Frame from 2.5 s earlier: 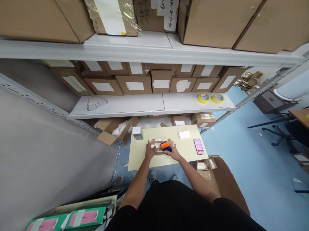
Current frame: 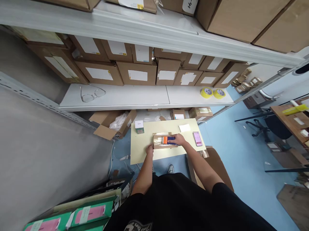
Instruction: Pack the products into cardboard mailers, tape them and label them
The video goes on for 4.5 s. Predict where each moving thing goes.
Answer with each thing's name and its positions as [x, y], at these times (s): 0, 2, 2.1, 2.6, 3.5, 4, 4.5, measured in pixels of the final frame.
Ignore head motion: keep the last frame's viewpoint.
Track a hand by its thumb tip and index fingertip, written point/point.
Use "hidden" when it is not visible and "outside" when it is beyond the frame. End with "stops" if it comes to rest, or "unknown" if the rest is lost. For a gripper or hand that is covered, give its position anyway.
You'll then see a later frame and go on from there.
small cardboard mailer box: [162, 141] [165, 139] [164, 140] [167, 139] [169, 133] [169, 136] [168, 138]
orange and blue tape dispenser: [168, 140] [190, 142] stops
left hand: [154, 142]/[153, 144] [162, 140]/[154, 138] [162, 140]/[154, 138] [156, 133]/[154, 133] [158, 143]/[156, 135] [153, 142]/[151, 135] [167, 142]/[165, 136]
right hand: [168, 141]/[172, 141] [171, 139]/[174, 138] [171, 139]/[174, 138] [181, 133]/[179, 135] [178, 142]/[179, 134] [185, 144]/[186, 136] [173, 147]/[175, 134]

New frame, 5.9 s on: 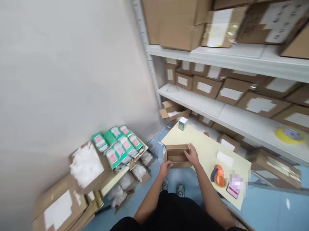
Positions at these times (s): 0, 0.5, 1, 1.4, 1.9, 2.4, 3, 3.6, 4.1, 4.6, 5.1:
small cardboard mailer box: [178, 157] [133, 177] [99, 205] [88, 211] [89, 209] [100, 201] [157, 158] [196, 146] [191, 142] stops
white padding sheet: hidden hidden hidden hidden [53, 195] [75, 214] [155, 167] [194, 145] [184, 133] stops
right hand: [185, 151]/[186, 145] [129, 167]/[126, 160] [89, 186]/[88, 174] [92, 182]/[90, 180] [75, 180]/[74, 181] [99, 200]/[96, 199] [169, 155]/[167, 147] [205, 149]/[207, 144] [187, 128]/[190, 125] [175, 125]/[177, 120] [182, 126]/[189, 119]

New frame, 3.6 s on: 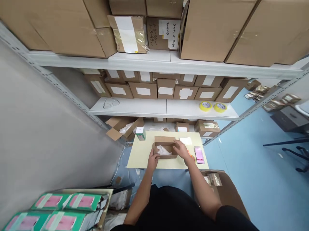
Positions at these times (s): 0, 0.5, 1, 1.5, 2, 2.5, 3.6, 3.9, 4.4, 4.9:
small cardboard mailer box: [165, 149] [159, 148] [159, 148] [159, 148] [159, 148] [160, 145] [137, 192] outside outside outside
green and white product box: [141, 133] [141, 133] [136, 135] [139, 133] [162, 143] [161, 147] [139, 192] outside outside outside
white padding sheet: [163, 151] [149, 146] [149, 146] [149, 146] hidden hidden hidden hidden hidden hidden
left hand: [158, 159]/[160, 155] [143, 145]/[142, 139] [134, 139]/[132, 129] [130, 137]/[131, 128] [153, 149]/[153, 138] [156, 157]/[157, 148] [136, 211]/[138, 206] outside outside outside
right hand: [173, 147]/[172, 141] [150, 138]/[151, 133] [137, 141]/[136, 134] [143, 139]/[147, 127] [168, 148]/[172, 136] [166, 149]/[170, 139] [141, 190]/[135, 179] outside outside outside

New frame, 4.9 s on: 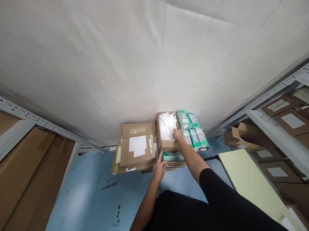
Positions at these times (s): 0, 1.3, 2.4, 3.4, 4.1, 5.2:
small cardboard mailer box: [173, 158] [188, 157] [280, 187] [273, 181] [265, 183] [266, 183]
green and white product box: [172, 157] [181, 159] [265, 176] [277, 194] hidden hidden
white padding sheet: [172, 132] [188, 153] [276, 185] [267, 180] [261, 184] [264, 183]
right hand: [174, 134]/[174, 130] [193, 162]/[189, 154] [270, 188]/[270, 184] [272, 190]/[279, 190] [258, 186]/[263, 187] [257, 199]/[263, 192]

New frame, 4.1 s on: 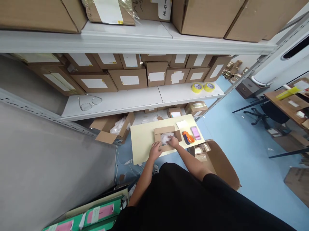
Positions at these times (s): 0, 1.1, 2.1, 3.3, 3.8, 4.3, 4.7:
small cardboard mailer box: [166, 139] [165, 138] [165, 136] [164, 137] [160, 138] [162, 138] [163, 138]
orange and blue tape dispenser: [188, 137] [188, 137] [188, 137] [188, 137] [184, 136] [183, 131] [168, 135]
left hand: [161, 150]/[161, 142] [158, 153]/[162, 144] [157, 142]/[155, 143] [156, 135]/[153, 136] [153, 136]/[151, 138] unknown
right hand: [167, 142]/[168, 137] [176, 150]/[172, 141] [174, 140]/[176, 139] [177, 138]/[179, 130] [185, 140]/[186, 138] [185, 136]/[184, 132] [170, 137]/[169, 133]

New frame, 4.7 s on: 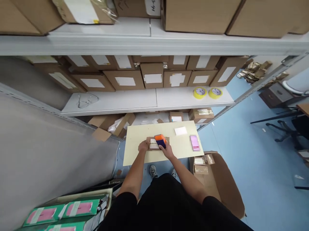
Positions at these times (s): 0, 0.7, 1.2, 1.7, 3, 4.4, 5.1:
orange and blue tape dispenser: [161, 141] [160, 144] [160, 143] [165, 146] [160, 144] [161, 142] [169, 141]
left hand: [149, 142]/[148, 142] [156, 136]/[157, 135] [156, 136]/[157, 138] [138, 133]/[140, 134] [145, 143]/[144, 145] [139, 139]/[139, 140] [159, 139]/[158, 139]
right hand: [160, 145]/[162, 140] [158, 148]/[160, 145] [159, 147]/[161, 146] [164, 147]/[168, 150] [158, 145]/[164, 145] [157, 142]/[165, 143] [165, 142]/[172, 141]

